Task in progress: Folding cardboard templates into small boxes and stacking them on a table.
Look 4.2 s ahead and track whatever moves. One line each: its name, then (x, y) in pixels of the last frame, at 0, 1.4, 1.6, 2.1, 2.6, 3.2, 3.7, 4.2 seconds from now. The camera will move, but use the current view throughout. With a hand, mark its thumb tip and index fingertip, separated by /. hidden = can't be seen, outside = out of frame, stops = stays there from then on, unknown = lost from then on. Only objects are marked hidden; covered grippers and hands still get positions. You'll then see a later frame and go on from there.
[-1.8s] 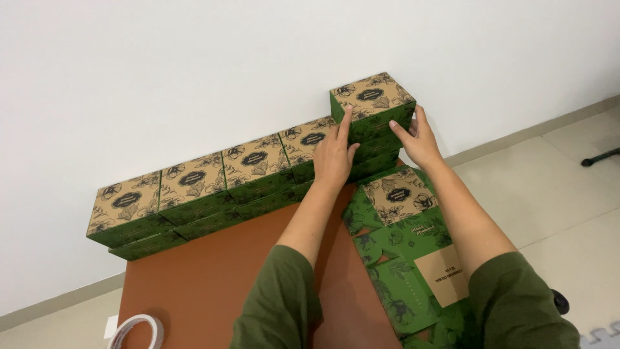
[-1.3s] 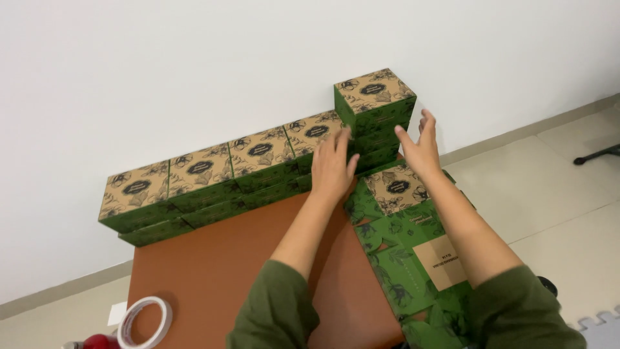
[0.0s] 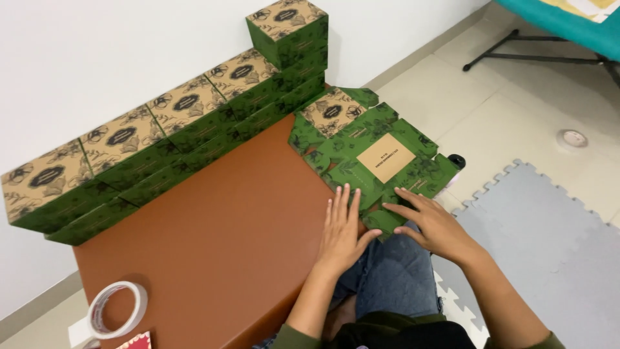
green and tan cardboard box template: (378, 153) (381, 156) (381, 157) (382, 155) (385, 144) (278, 229) (255, 249) (243, 254)
left hand: (380, 231)/(357, 191) (378, 229)/(358, 189) (376, 225)/(363, 189) (376, 227)/(346, 186) (375, 247)/(315, 204) (292, 342)/(276, 319) (269, 344)/(269, 314) (265, 335)/(263, 320)
right hand: (397, 230)/(388, 208) (402, 220)/(401, 220) (398, 225)/(402, 224) (416, 220)/(404, 206) (460, 146)/(467, 141) (345, 264)/(341, 243) (328, 293)/(326, 267) (319, 299)/(314, 284)

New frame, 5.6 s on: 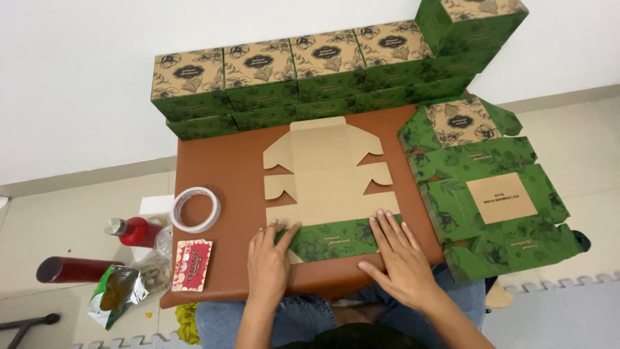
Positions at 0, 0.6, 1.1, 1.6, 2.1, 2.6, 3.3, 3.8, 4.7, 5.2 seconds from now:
green and tan cardboard box template: (329, 199) (340, 219) (335, 205) (339, 200) (337, 203) (338, 204) (335, 233) (330, 226) (334, 226) (336, 224)
left hand: (283, 247)/(295, 224) (283, 266)/(279, 254) (289, 228)/(267, 211) (283, 226)/(267, 209) (284, 226)/(270, 212) (281, 227)/(269, 213) (299, 180)/(303, 159) (336, 234)/(326, 202) (339, 231)/(332, 203) (364, 259)/(353, 242)
right hand: (361, 262)/(375, 216) (405, 249)/(424, 223) (380, 214)/(389, 185) (306, 227)/(310, 193) (333, 209)/(347, 179) (345, 207)/(350, 179) (344, 275)/(374, 233) (350, 230)/(365, 199) (352, 212)/(364, 188) (379, 251)/(382, 237)

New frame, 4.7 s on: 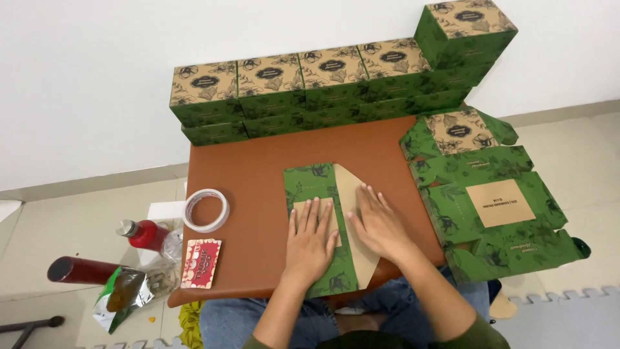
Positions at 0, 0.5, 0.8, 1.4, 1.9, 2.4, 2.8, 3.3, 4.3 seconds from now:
green and tan cardboard box template: (332, 226) (335, 223) (346, 229) (316, 228) (321, 234) (318, 230) (321, 233) (317, 233) (323, 185)
left hand: (338, 231)/(330, 204) (361, 256)/(351, 240) (318, 242)/(311, 234) (294, 246)/(292, 221) (316, 246)/(306, 219) (310, 246)/(306, 218) (311, 243)/(306, 217) (299, 243)/(285, 215) (314, 233)/(309, 207)
right hand: (349, 212)/(361, 190) (376, 249)/(378, 236) (400, 235)/(400, 225) (318, 278)/(314, 243) (310, 187)/(313, 162) (336, 287)/(334, 248) (315, 174)/(321, 153) (330, 283)/(337, 237) (368, 215)/(361, 198)

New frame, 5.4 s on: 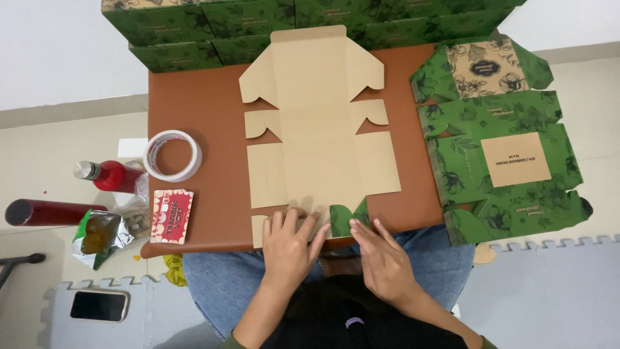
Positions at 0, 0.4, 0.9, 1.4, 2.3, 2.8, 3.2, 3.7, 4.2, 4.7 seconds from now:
green and tan cardboard box template: (318, 141) (317, 139) (322, 142) (313, 140) (309, 141) (309, 145) (307, 145) (307, 146) (305, 144) (312, 147)
left hand: (325, 224)/(316, 210) (335, 222)/(317, 215) (335, 226)/(329, 187) (337, 227)/(338, 176) (337, 226)/(324, 187) (337, 227)/(324, 189) (336, 226)/(324, 188) (335, 226)/(323, 189) (332, 228)/(322, 190) (274, 247)/(242, 246)
right hand: (359, 250)/(353, 230) (357, 243)/(347, 219) (366, 216)/(373, 208) (368, 218)/(366, 197) (357, 223)/(347, 197) (344, 157)/(354, 133) (347, 150)/(344, 125) (335, 138)/(340, 114) (341, 213)/(336, 182) (342, 220)/(343, 190)

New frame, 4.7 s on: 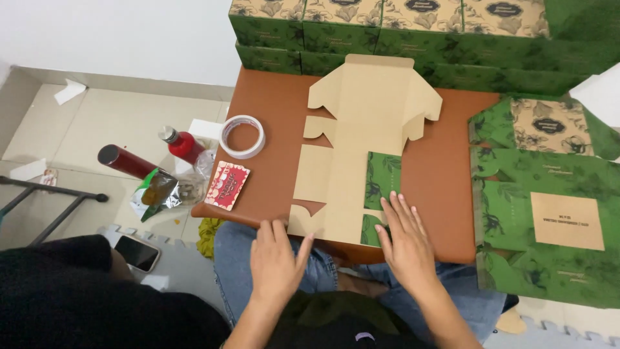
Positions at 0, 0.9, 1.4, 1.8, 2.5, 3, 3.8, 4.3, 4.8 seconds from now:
green and tan cardboard box template: (366, 155) (366, 153) (367, 154) (369, 153) (369, 153) (367, 152) (367, 161) (368, 173) (367, 173)
left hand: (312, 235)/(285, 227) (366, 235)/(349, 193) (363, 237)/(351, 197) (335, 240)/(313, 208) (362, 243)/(352, 204) (365, 186)/(351, 150) (357, 181)/(350, 154) (356, 196)/(335, 159) (358, 163)/(346, 134)
right hand: (378, 228)/(386, 200) (378, 228)/(382, 201) (371, 231)/(381, 202) (360, 232)/(380, 204) (359, 233)/(362, 202) (359, 231)/(363, 202) (361, 243)/(361, 213) (359, 257)/(359, 227) (358, 255)/(359, 226)

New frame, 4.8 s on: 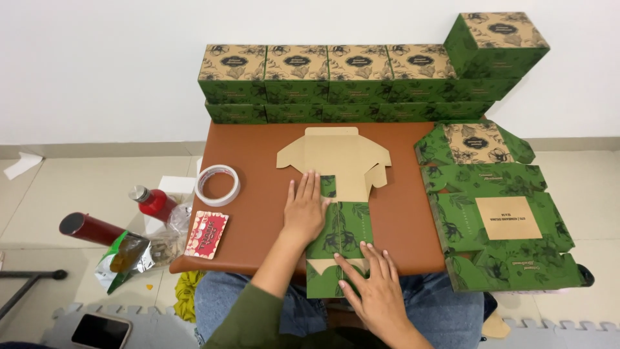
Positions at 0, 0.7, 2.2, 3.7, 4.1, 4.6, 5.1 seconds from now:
green and tan cardboard box template: (337, 206) (339, 208) (338, 209) (343, 212) (354, 204) (353, 216) (344, 224)
left hand: (328, 198)/(314, 174) (316, 183)/(294, 171) (319, 168)/(316, 152) (319, 148)/(322, 140) (290, 164)/(284, 151) (272, 219)/(251, 207) (361, 261)/(365, 242)
right hand: (341, 283)/(338, 255) (374, 189)/(383, 179) (350, 153)/(351, 139) (379, 144)/(372, 140) (390, 138)/(383, 139) (422, 290)/(424, 254) (423, 283)/(416, 275)

